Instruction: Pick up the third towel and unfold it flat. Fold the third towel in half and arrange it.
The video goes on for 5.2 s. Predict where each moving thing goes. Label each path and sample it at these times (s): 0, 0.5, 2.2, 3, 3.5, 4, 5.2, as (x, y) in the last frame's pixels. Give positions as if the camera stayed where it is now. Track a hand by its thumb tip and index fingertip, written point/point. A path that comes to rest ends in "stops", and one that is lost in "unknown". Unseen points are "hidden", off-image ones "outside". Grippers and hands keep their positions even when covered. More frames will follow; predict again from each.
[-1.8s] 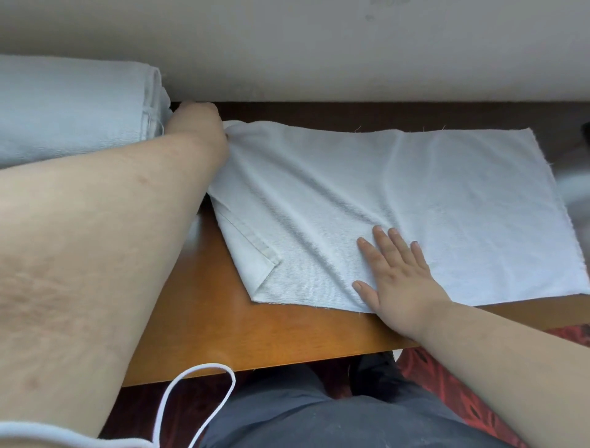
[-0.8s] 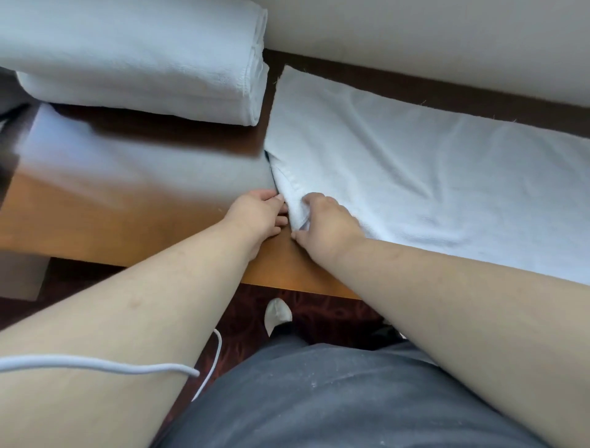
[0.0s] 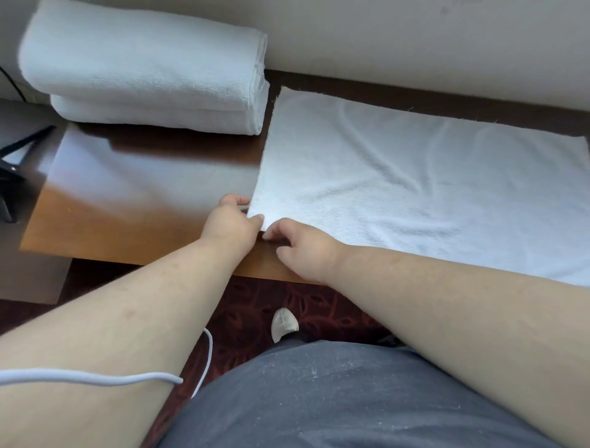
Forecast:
white towel: (419, 180) (427, 189) (534, 223) (431, 165) (361, 160) (344, 169) (422, 183)
left hand: (260, 214)/(245, 201) (327, 235)/(335, 222) (583, 133)/outside (416, 57)/(433, 27) (295, 70)/(307, 50) (295, 113)/(297, 90) (350, 226)/(376, 190)
right hand: (285, 249)/(266, 236) (434, 275)/(447, 246) outside (420, 226)/(427, 225) (299, 210)/(299, 211) (317, 186)/(300, 173) (462, 252)/(461, 227)

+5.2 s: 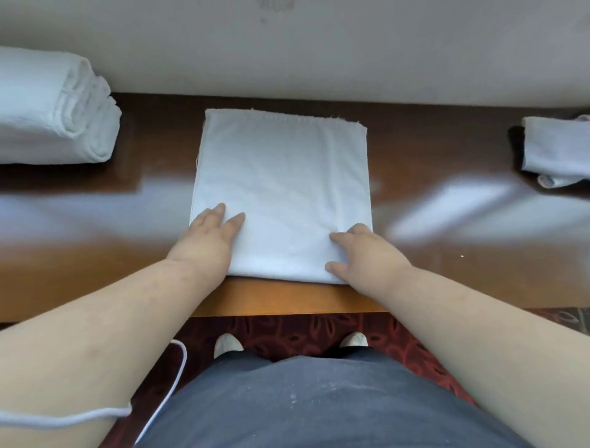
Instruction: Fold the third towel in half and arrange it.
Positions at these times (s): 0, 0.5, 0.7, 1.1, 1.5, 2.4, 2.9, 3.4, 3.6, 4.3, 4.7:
white towel: (284, 194) (276, 198) (276, 199) (291, 204) (286, 199) (284, 215) (264, 200) (278, 181) (280, 166) (280, 173) (279, 173)
left hand: (207, 248)/(237, 207) (249, 256)/(252, 222) (250, 256)/(250, 221) (277, 215)/(285, 197) (234, 168)/(223, 139) (190, 292)/(190, 292) (155, 204)/(155, 206) (162, 144)/(185, 150) (184, 123)/(200, 123) (259, 212)/(259, 181) (225, 185)/(197, 164)
right hand: (327, 262)/(332, 234) (308, 214)/(304, 177) (320, 159)/(335, 133) (286, 166)/(295, 134) (327, 183)/(340, 152) (392, 288)/(386, 286) (408, 220)/(408, 207) (405, 164)/(379, 149) (387, 145)/(369, 127) (303, 203)/(317, 172) (339, 183)/(366, 164)

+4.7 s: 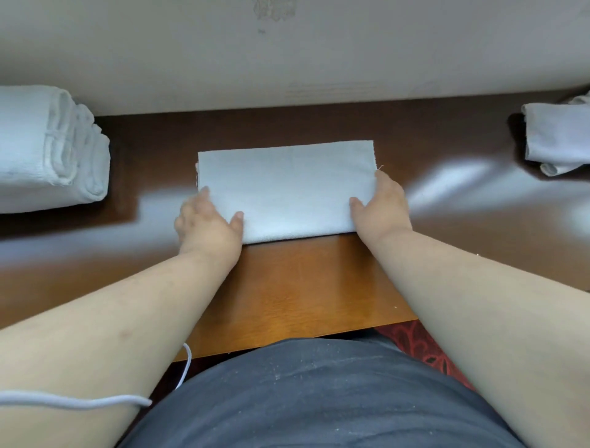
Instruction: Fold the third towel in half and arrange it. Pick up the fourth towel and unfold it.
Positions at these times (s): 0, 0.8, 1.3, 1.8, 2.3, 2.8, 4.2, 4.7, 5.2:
white towel: (290, 191) (292, 201) (229, 173) (64, 129) outside (44, 124) (99, 163) (131, 162) (131, 162)
left hand: (237, 210)/(202, 190) (197, 206)/(214, 180) outside/(12, 204) outside outside outside outside outside unknown
right hand: (353, 195)/(377, 171) (382, 178)/(365, 170) (309, 152)/(275, 107) (39, 142)/outside outside outside/(0, 58) outside outside unknown

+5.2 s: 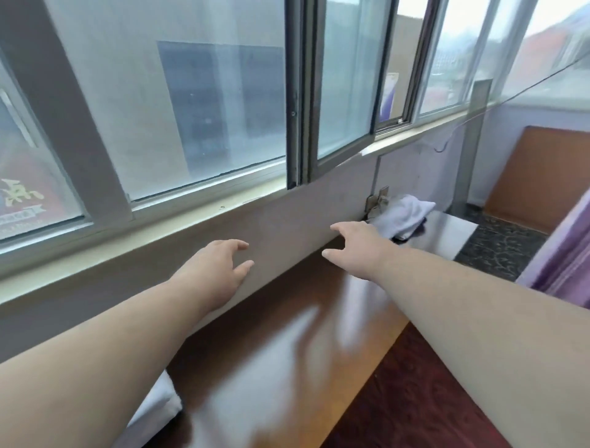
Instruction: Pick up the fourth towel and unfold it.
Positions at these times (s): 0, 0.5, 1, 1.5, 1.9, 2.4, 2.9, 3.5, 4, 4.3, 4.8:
white towel: (401, 217) (401, 217) (401, 217) (401, 217) (401, 217) (393, 219) (393, 215) (381, 191) (346, 216) (321, 237) (296, 305)
left hand: (250, 257)/(246, 242) (457, 265)/(431, 250) (435, 247)/(418, 234) (407, 233)/(394, 221) (393, 231)/(381, 220) (390, 240)/(379, 231) (373, 235)/(371, 232) (356, 187)/(355, 187) (309, 207)/(307, 206) (274, 240)/(271, 233) (196, 339)/(194, 329)
right hand: (323, 250)/(333, 224) (543, 267)/(542, 246) (502, 246)/(505, 230) (460, 229)/(462, 216) (429, 220)/(422, 206) (425, 221)/(408, 213) (424, 204)/(419, 203) (417, 162)/(409, 160) (382, 178)/(371, 177) (355, 201)/(342, 201) (334, 289)/(330, 294)

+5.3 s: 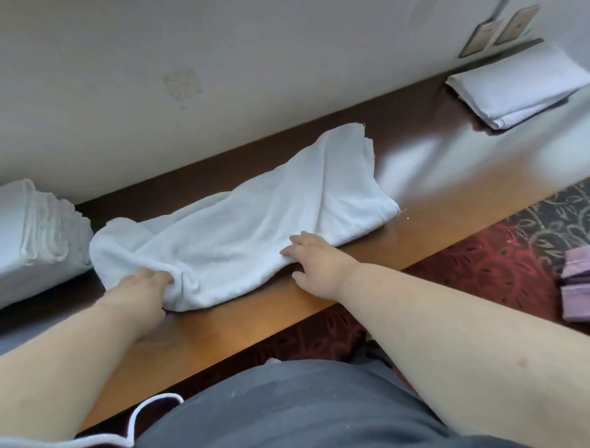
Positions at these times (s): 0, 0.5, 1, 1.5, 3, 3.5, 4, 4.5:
white towel: (258, 226) (277, 202) (279, 213) (281, 232) (301, 181) (300, 178) (315, 197) (360, 211)
left hand: (160, 310)/(171, 281) (292, 252)/(291, 238) (296, 277)/(300, 234) (343, 270)/(342, 246) (422, 208)/(401, 209) unknown
right hand: (296, 270)/(282, 247) (387, 213)/(406, 214) (434, 202)/(429, 201) (426, 214)/(423, 220) (373, 147)/(378, 147) (377, 133)/(379, 136) (376, 142)/(384, 113) (408, 235)/(400, 221)

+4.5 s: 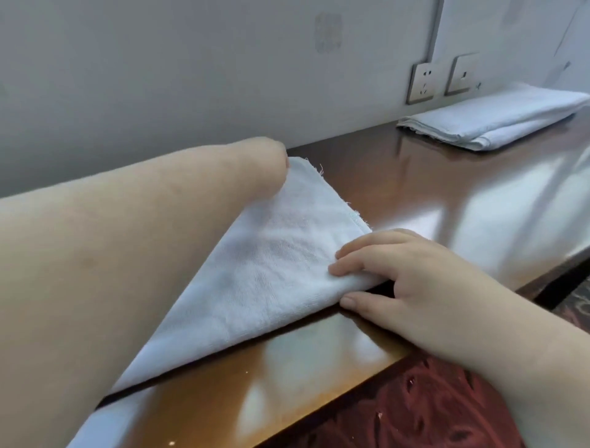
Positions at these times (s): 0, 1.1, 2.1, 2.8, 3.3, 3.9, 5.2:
white towel: (263, 268) (256, 262) (263, 270) (229, 266) (260, 279) (75, 285) outside
left hand: (277, 170)/(282, 171) (282, 157)/(262, 159) (295, 160)/(272, 141) (279, 172)/(252, 143) (323, 175)/(314, 158) (275, 256)/(273, 215) outside
right hand: (341, 300)/(325, 271) (384, 265)/(361, 269) (383, 263)/(364, 269) (381, 262)/(373, 273) (354, 282)/(335, 268) (254, 231)/(245, 214) outside

